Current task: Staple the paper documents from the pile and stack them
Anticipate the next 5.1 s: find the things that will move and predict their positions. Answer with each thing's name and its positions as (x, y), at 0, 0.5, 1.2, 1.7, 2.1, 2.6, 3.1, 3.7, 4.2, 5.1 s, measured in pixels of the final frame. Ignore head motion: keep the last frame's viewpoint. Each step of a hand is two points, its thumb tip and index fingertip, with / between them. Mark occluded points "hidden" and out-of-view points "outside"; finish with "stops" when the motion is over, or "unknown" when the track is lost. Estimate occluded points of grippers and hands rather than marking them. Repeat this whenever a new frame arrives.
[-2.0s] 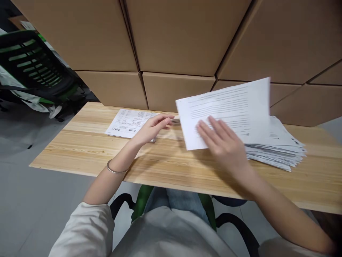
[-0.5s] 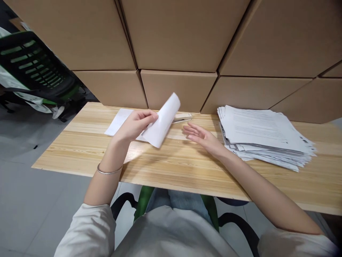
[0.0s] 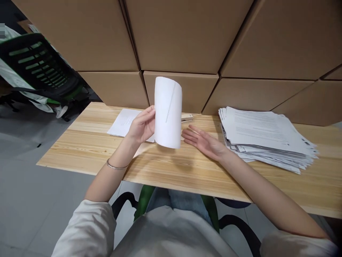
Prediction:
white sheet with sparse print: (168, 114) (187, 124) (196, 129) (209, 115) (205, 110) (195, 120) (197, 123) (184, 149) stops
white printed form sheet: (126, 123) (126, 123) (134, 124) (189, 127) (193, 121) (196, 121) (197, 125) (184, 149) stops
left hand: (157, 109)/(159, 113) (156, 109)/(158, 115) (155, 121)/(153, 125) (162, 112)/(157, 117) (166, 116)/(159, 108) (170, 121)/(169, 114) (169, 120)/(168, 116) (166, 132)/(169, 131) (169, 128)/(172, 129) (168, 130)/(165, 130)
right hand: (198, 130)/(185, 127) (203, 128)/(200, 128) (209, 129)/(212, 135) (211, 126)/(208, 125) (217, 128)/(210, 124) (208, 127)/(208, 117) (207, 127)/(206, 128) (203, 142)/(199, 125) (186, 130)/(181, 117) (179, 127)/(174, 117)

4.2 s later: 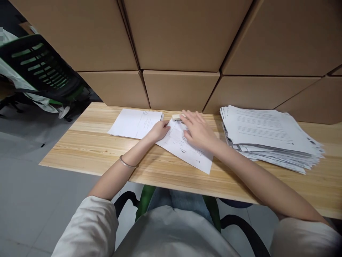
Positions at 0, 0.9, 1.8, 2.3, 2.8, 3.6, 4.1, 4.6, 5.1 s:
white printed form sheet: (186, 147) (186, 148) (268, 124) (264, 129) stops
white sheet with paragraphs: (135, 124) (135, 124) (135, 124) (133, 123) (179, 117) (191, 143) (200, 140) (223, 126) (211, 118)
white sheet with dense text: hidden hidden hidden hidden (124, 123) (124, 123) (170, 113) (192, 126) (197, 137)
left hand: (170, 128)/(173, 129) (169, 130)/(166, 129) (162, 124)/(151, 117) (160, 124)/(153, 124) (160, 110)/(164, 114) (157, 123)/(154, 125) (154, 104)/(156, 109) (166, 113)/(160, 115) (170, 117)/(168, 118)
right hand: (186, 130)/(181, 116) (179, 127)/(175, 116) (270, 137)/(247, 121) (236, 138)/(230, 125) (198, 126)/(189, 119) (207, 132)/(210, 141) (212, 129)/(212, 136) (222, 121)/(219, 123) (241, 119)/(212, 120)

